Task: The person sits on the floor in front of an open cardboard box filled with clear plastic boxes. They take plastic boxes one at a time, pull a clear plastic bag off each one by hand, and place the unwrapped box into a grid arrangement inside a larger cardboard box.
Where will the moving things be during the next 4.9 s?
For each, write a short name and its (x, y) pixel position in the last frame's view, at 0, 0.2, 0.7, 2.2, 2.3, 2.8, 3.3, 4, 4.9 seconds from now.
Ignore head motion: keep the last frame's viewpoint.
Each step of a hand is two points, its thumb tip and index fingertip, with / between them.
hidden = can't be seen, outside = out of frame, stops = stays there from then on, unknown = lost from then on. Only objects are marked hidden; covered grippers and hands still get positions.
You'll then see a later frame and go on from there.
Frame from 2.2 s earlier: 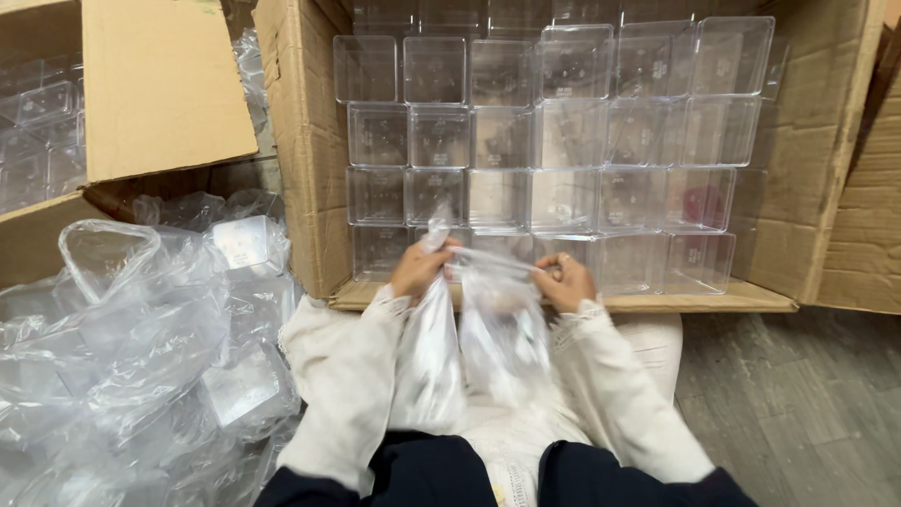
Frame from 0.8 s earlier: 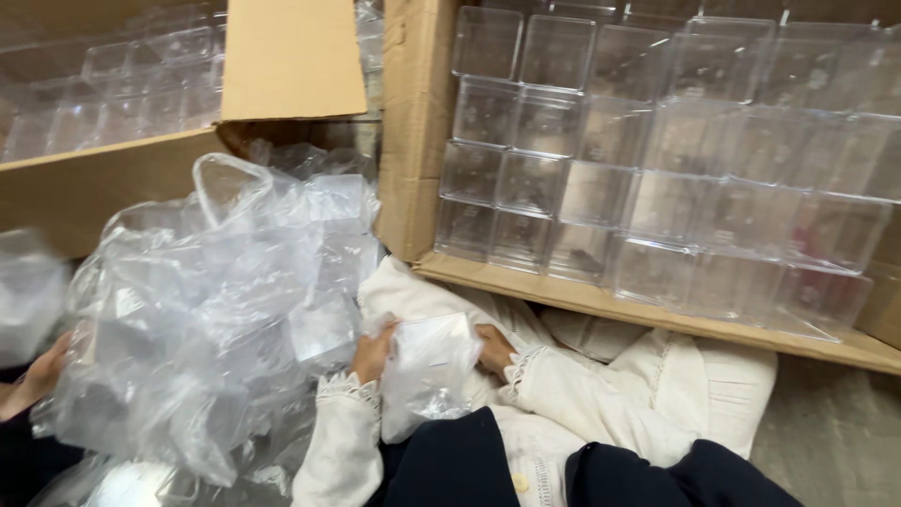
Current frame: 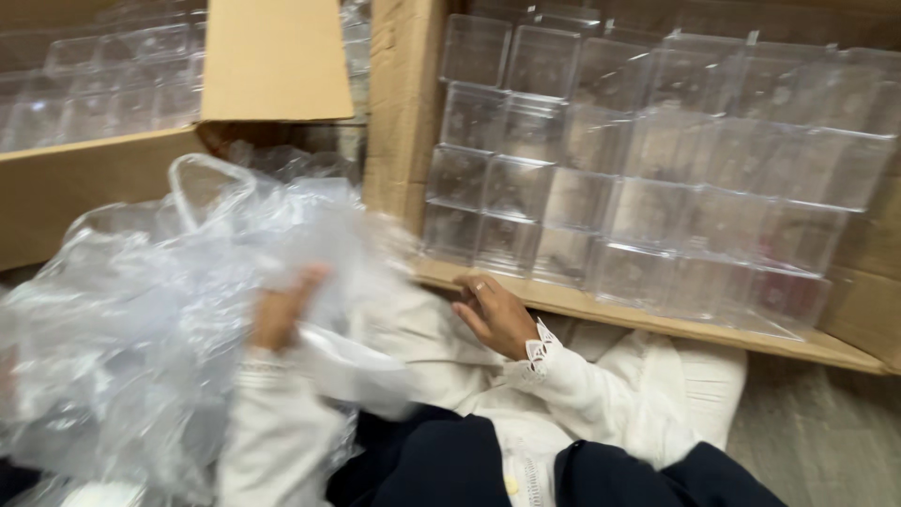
bunch of clear plastic bags: (345, 359) (360, 355) (408, 341) (498, 283) (475, 289) (468, 280) (477, 325) (491, 325) (448, 370)
clear plastic bag: (338, 275) (275, 243) hidden hidden hidden hidden hidden hidden hidden
clear plastic box: (345, 268) (282, 237) hidden hidden hidden hidden hidden hidden hidden
clear plastic box: (697, 77) (697, 77) (697, 77) (676, 82) (659, 83) (579, 260) (548, 257) stops
clear plastic box: hidden hidden hidden (524, 221) (494, 235) (484, 253) (471, 243) stops
left hand: (314, 297)/(321, 287) (223, 235)/(183, 273) (425, 257)/(427, 252) (514, 210)/(503, 201) (487, 221)/(480, 216) (452, 233)/(443, 231) (445, 272)/(464, 250) (490, 297)/(489, 293) (457, 351)/(469, 350)
right hand: (460, 308)/(466, 290) (534, 297)/(542, 278) (585, 230)/(636, 198) (616, 102)/(686, 37) (611, 99)/(675, 35) (537, 280)/(580, 227) (506, 313)/(519, 268) (529, 294)/(522, 293) (543, 317)/(538, 330)

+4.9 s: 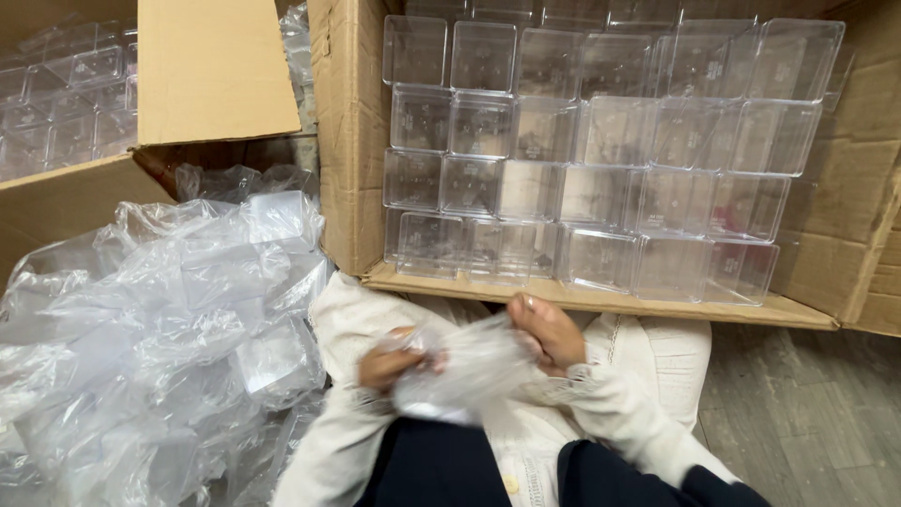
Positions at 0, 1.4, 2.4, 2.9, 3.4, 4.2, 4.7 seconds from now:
bunch of clear plastic bags: (422, 373) hidden hidden (375, 305) (355, 284) (420, 318) (429, 336)
clear plastic bag: (479, 363) (394, 370) (135, 321) hidden hidden hidden hidden
clear plastic box: hidden (387, 359) (134, 314) hidden hidden hidden hidden
clear plastic bag: hidden hidden hidden hidden (413, 309) (467, 355) (514, 293)
left hand: (430, 353)/(443, 350) (354, 329)/(356, 321) (115, 342)/(58, 369) (362, 302)/(364, 281) (398, 293)/(403, 301) (409, 331)/(413, 335) (465, 223)/(461, 219)
right hand: (511, 310)/(508, 323) (424, 313)/(425, 335) (431, 345)/(429, 327) (420, 300)/(419, 289) (452, 290)/(449, 284) (527, 282)/(520, 300) (586, 222)/(600, 222)

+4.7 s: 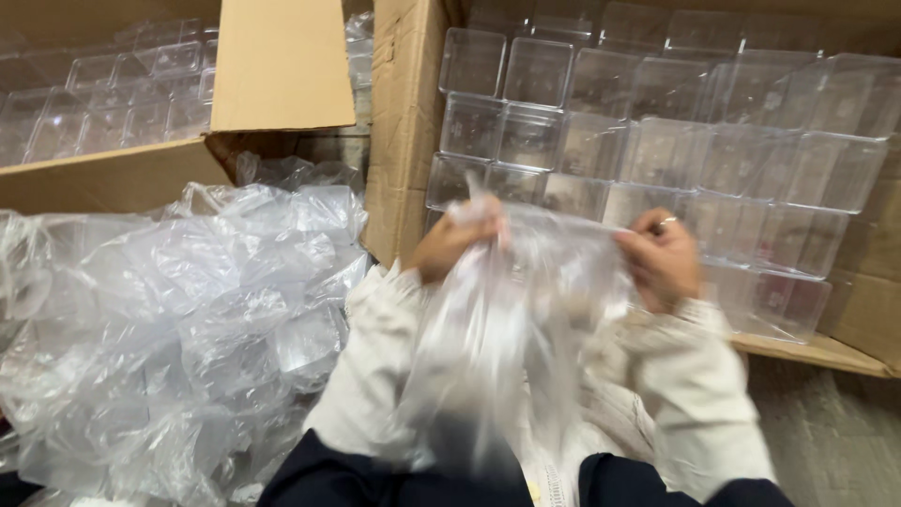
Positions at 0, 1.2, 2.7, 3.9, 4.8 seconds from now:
bunch of clear plastic bags: (458, 338) (364, 401) (564, 242) (470, 308) (480, 317)
clear plastic bag: (549, 303) (468, 385) (328, 193) stops
clear plastic box: hidden (458, 369) (340, 201) stops
clear plastic box: (634, 280) (634, 280) (635, 291) (548, 300) (539, 305)
left hand: (503, 232)/(500, 227) (429, 381)/(434, 372) (609, 300)/(602, 257) (477, 303)/(503, 258) (502, 324)/(506, 270)
right hand: (624, 242)/(638, 243) (426, 308)/(438, 319) (690, 307)/(703, 294) (555, 296)/(565, 270) (526, 341)/(555, 273)

